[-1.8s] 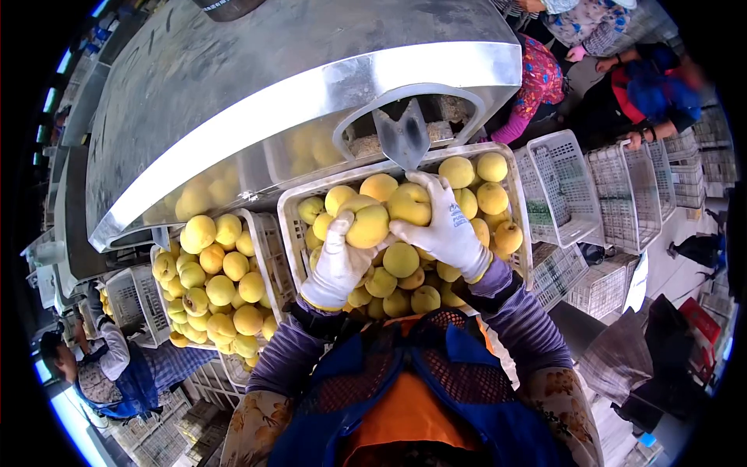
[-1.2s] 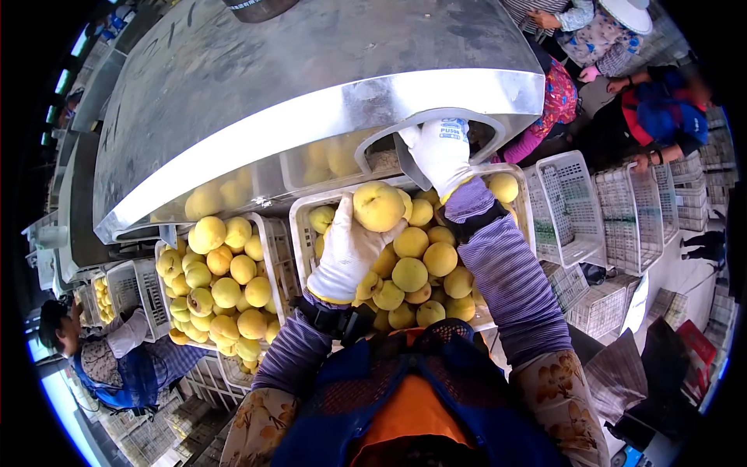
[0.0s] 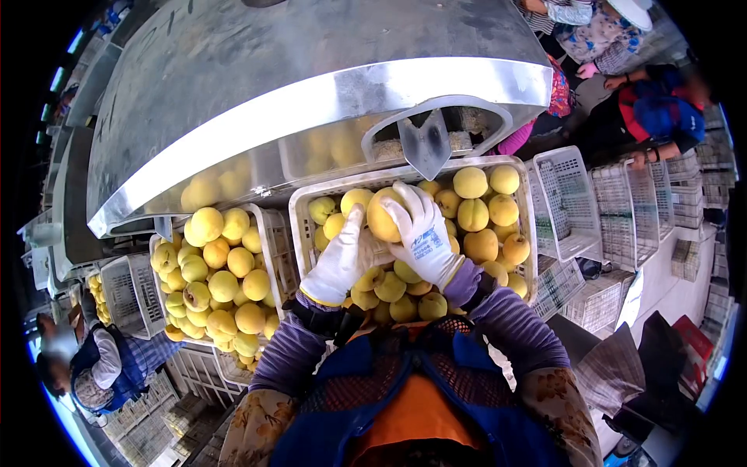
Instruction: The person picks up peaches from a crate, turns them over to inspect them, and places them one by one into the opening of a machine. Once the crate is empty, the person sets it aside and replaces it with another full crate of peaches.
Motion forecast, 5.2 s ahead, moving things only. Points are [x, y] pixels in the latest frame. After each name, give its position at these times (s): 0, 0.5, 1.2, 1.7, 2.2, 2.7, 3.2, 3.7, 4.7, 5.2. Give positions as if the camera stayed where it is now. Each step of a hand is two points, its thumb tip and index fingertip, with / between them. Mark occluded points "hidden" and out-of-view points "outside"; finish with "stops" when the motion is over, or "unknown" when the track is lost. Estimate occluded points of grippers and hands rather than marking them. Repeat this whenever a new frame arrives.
yellow peach: [388, 215] [426, 138] hidden hidden hidden hidden hidden hidden hidden hidden
yellow peach: hidden hidden [405, 230] [447, 198] [425, 131] hidden hidden hidden hidden hidden
yellow peach: hidden hidden [373, 209] [388, 206] [370, 205] [430, 178] [399, 181] [414, 127] hidden hidden
yellow peach: [470, 182] [470, 182] [470, 182] [470, 182] [470, 182] [470, 182] [470, 182] [470, 182] [483, 182] [440, 210]
greenish-yellow peach: [407, 270] [407, 270] [407, 270] [407, 270] [407, 270] [407, 270] [407, 270] [407, 270] [388, 214] [390, 218]
left hand: [367, 212]/[390, 210] [366, 201]/[371, 182] [387, 221]/[368, 192] [346, 195]/[398, 182] [331, 189]/[377, 188] [379, 178]/[417, 162] [380, 184]/[383, 163] [412, 250]/[395, 201] [369, 200]/[400, 201] [354, 206]/[414, 195]
right hand: [393, 241]/[388, 197] [404, 154]/[445, 111] [397, 240]/[413, 218] [423, 215]/[472, 166] [408, 144]/[440, 107] [405, 203]/[448, 143] [383, 203]/[416, 144] [391, 132]/[423, 115] [463, 195]/[484, 171] [437, 241]/[452, 182]

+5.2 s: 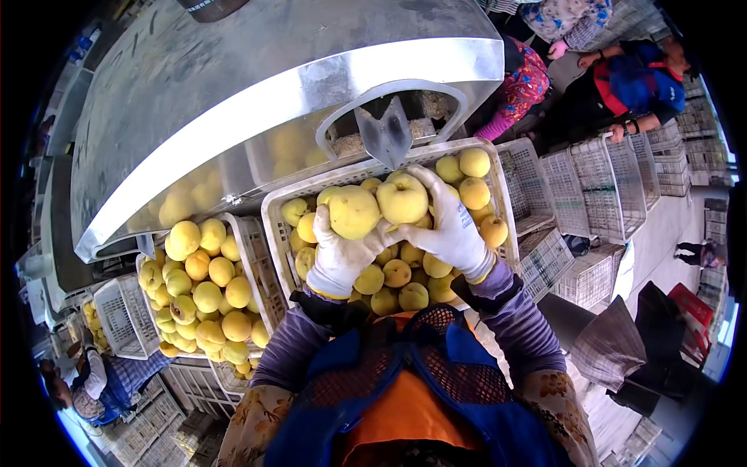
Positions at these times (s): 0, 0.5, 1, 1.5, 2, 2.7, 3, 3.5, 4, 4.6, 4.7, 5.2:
yellow peach: [402, 198] [387, 138] hidden hidden hidden hidden hidden hidden hidden hidden hidden hidden
greenish-yellow peach: [354, 212] [330, 192] [346, 183] [378, 117] hidden hidden hidden hidden hidden hidden hidden hidden
yellow peach: hidden hidden hidden hidden [480, 253] [406, 149] [375, 114] hidden hidden hidden hidden hidden
orange-yellow peach: hidden hidden hidden hidden hidden [346, 181] [348, 191] [388, 154] hidden hidden hidden hidden
orange-yellow peach: hidden hidden hidden hidden [458, 235] [458, 235] [458, 235] [458, 235] [458, 235] [448, 228] [439, 228] [384, 129]
greenish-yellow peach: hidden hidden hidden hidden hidden hidden hidden hidden hidden [400, 232] [382, 224] [332, 198]
left hand: [313, 204]/[376, 186] [292, 181]/[346, 171] [328, 190]/[333, 164] [338, 202]/[332, 182] [387, 247]/[399, 217] [309, 173]/[361, 172] [310, 180]/[350, 174] [325, 172]/[350, 157] [402, 261]/[394, 216] [397, 225]/[404, 220] [363, 213]/[397, 211] [293, 186]/[334, 179]
right hand: [401, 230]/[411, 169] [369, 149]/[403, 114] [353, 201]/[389, 125] [360, 125]/[396, 91] [467, 259]/[490, 230] [384, 164]/[421, 123] [356, 115]/[390, 98] [362, 175]/[405, 122] [435, 193]/[434, 166] [436, 241]/[464, 213] [425, 247]/[449, 206] [366, 146]/[402, 101]

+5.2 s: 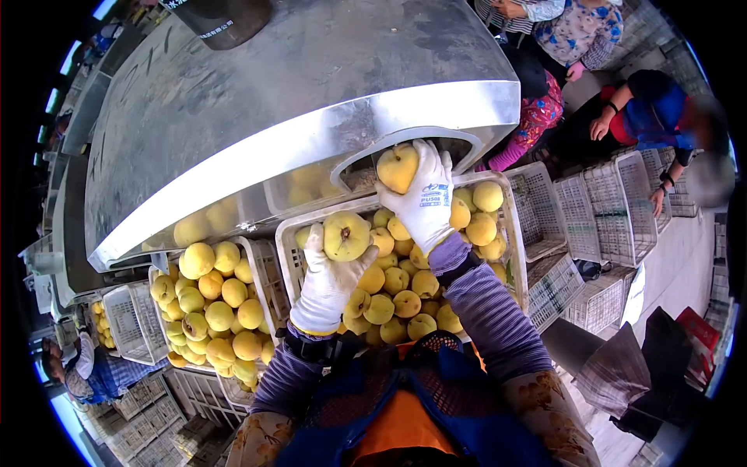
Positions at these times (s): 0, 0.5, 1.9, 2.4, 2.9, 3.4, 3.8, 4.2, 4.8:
greenish-yellow peach: [345, 236] [382, 215] hidden hidden hidden hidden hidden hidden hidden
orange-yellow peach: hidden hidden [469, 226] [419, 192] hidden hidden hidden hidden hidden
yellow peach: hidden hidden [430, 225] [362, 209] [367, 213] [396, 163] hidden hidden hidden
yellow peach: hidden hidden hidden hidden hidden hidden hidden [391, 233] [394, 155]
damaged yellow peach: hidden hidden hidden hidden hidden hidden [351, 304] [339, 262] [350, 243]
left hand: [307, 224]/[348, 216] [347, 212]/[370, 196] [441, 239]/[426, 209] [327, 208]/[365, 196] [336, 219]/[356, 194] [288, 224]/[314, 221] [349, 308]/[348, 273] [332, 268]/[337, 241] [344, 243]/[337, 225]
right hand: [380, 183]/[416, 140] [365, 237]/[412, 166] [450, 243]/[483, 200] [393, 214]/[442, 157] [367, 186]/[409, 129] [379, 174]/[407, 134] [396, 212]/[407, 199] [383, 255]/[394, 214] [375, 163]/[408, 133]

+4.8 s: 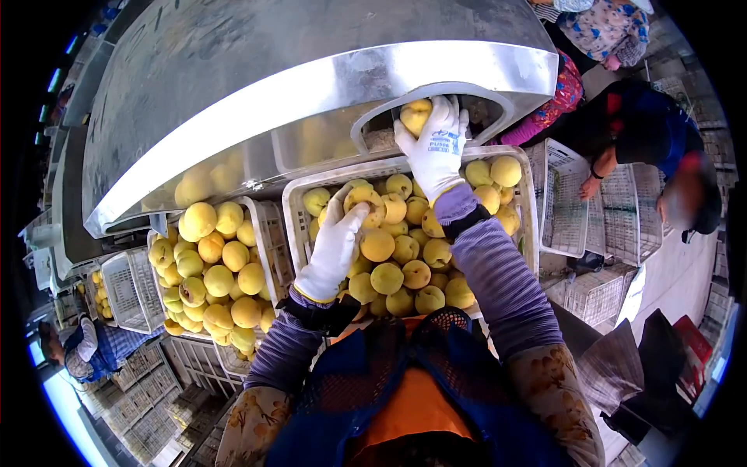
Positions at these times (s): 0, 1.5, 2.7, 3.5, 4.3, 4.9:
orange-yellow peach: hidden [367, 169] [412, 113] hidden hidden hidden
yellow peach: hidden hidden hidden [477, 188] [423, 140] hidden
yellow peach: hidden hidden hidden [434, 189] [394, 185] [416, 175]
left hand: [358, 205]/[350, 186] [322, 155]/[381, 147] [385, 189]/[376, 165] [416, 176]/[444, 170] [361, 192]/[399, 166] [376, 153]/[406, 136]
right hand: [396, 124]/[433, 95] [425, 181]/[472, 115] [391, 115]/[429, 95] [457, 207]/[488, 159] [411, 156]/[439, 112] [395, 194]/[437, 123]

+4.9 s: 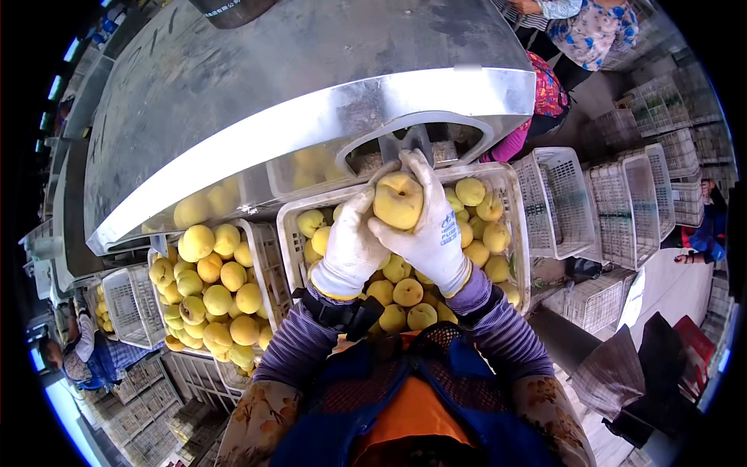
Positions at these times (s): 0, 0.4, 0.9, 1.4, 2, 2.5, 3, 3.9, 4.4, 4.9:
yellow peach: [398, 201] [401, 124] hidden hidden hidden hidden hidden hidden hidden hidden
yellow peach: hidden hidden hidden [435, 289] [407, 158] hidden hidden hidden hidden hidden
yellow peach: hidden hidden hidden [367, 282] [348, 257] [372, 238] [403, 137] hidden hidden hidden
orange-yellow peach: hidden hidden hidden hidden hidden hidden hidden [420, 246] [404, 139] hidden
greenish-yellow peach: hidden hidden hidden hidden hidden hidden hidden [381, 257] [363, 223] [390, 212]
left hand: [359, 182]/[389, 162] [348, 236]/[346, 204] [418, 330]/[442, 314] [353, 283]/[375, 261] [309, 249]/[360, 238] [347, 249]/[369, 200] [332, 237]/[335, 214] [366, 258]/[390, 237] [351, 232]/[352, 194] [371, 218]/[378, 174]
right hand: [378, 220]/[417, 150] [376, 128]/[407, 112] [451, 331]/[444, 298] [436, 310]/[438, 264] [388, 166]/[424, 130] [371, 263]/[414, 183] [382, 146]/[418, 111] [406, 264]/[427, 224] [382, 145]/[421, 117] [376, 234]/[412, 171]

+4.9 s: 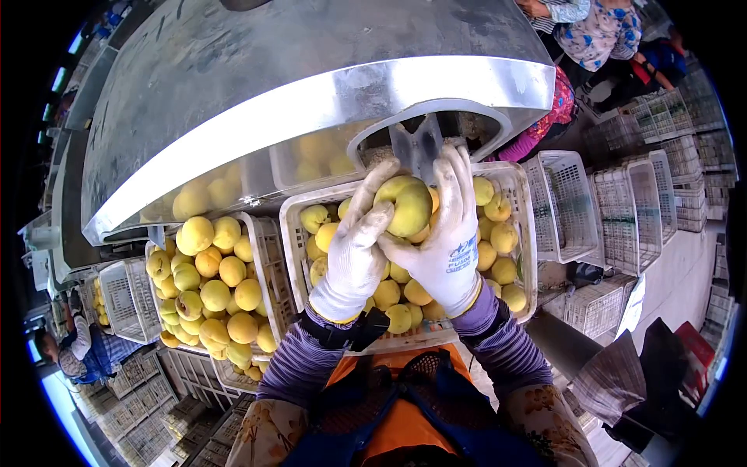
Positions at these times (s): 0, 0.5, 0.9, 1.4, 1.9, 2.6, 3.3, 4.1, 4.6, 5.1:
greenish-yellow peach: [403, 205] [425, 112] [440, 100] hidden hidden hidden hidden hidden hidden hidden
orange peach: hidden hidden hidden hidden hidden [467, 246] [419, 162] [425, 232] [414, 123] hidden
orange-yellow peach: hidden hidden hidden [394, 237] [371, 283] [443, 288] [387, 278] [399, 291] [373, 238] [411, 216]
left hand: [386, 208]/[392, 165] [353, 242]/[325, 214] [393, 240]/[374, 220] [404, 245]/[380, 225] [365, 253]/[372, 256] [449, 261]/[436, 222] [383, 243]/[392, 227] [384, 228]/[414, 220] [348, 209]/[378, 203] [366, 203]/[398, 183]
right hand: [389, 227]/[431, 160] [399, 118]/[434, 100] [438, 221]/[446, 203] [432, 222]/[434, 209] [425, 201]/[431, 189] [479, 285]/[502, 210] [403, 174]/[430, 131] [408, 264]/[437, 191] [391, 123]/[430, 101] [383, 247]/[435, 182]

